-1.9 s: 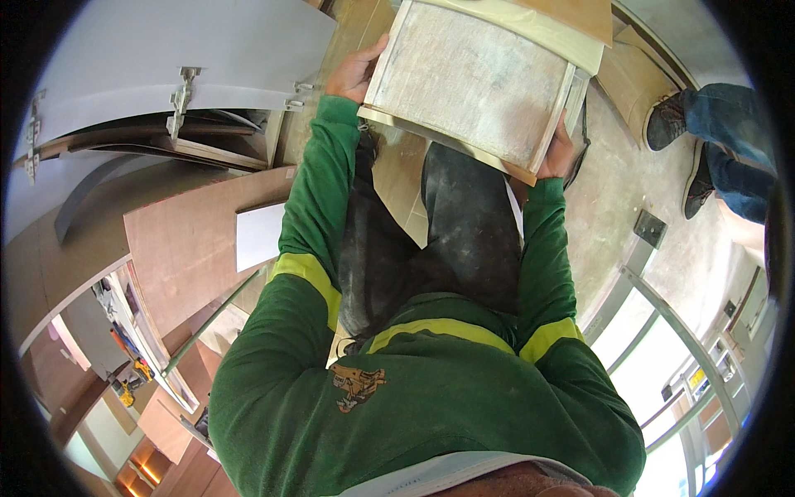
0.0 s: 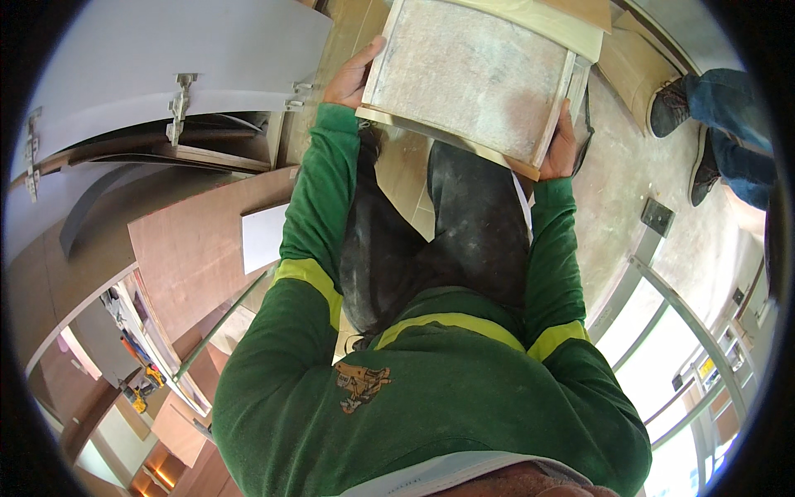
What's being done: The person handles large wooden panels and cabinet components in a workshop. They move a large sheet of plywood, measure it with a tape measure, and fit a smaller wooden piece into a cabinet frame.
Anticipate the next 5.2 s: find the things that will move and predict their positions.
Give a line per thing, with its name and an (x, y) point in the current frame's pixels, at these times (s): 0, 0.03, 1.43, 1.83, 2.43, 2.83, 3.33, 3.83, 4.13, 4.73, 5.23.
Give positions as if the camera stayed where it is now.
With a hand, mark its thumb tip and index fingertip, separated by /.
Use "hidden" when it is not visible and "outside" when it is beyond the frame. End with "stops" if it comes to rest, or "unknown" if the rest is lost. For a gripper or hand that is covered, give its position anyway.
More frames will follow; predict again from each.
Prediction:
left hand: (376, 41)/(401, 45) (376, 41)/(401, 45) (390, 33)/(409, 38) (392, 33)/(410, 42) (387, 32)/(411, 42) stops

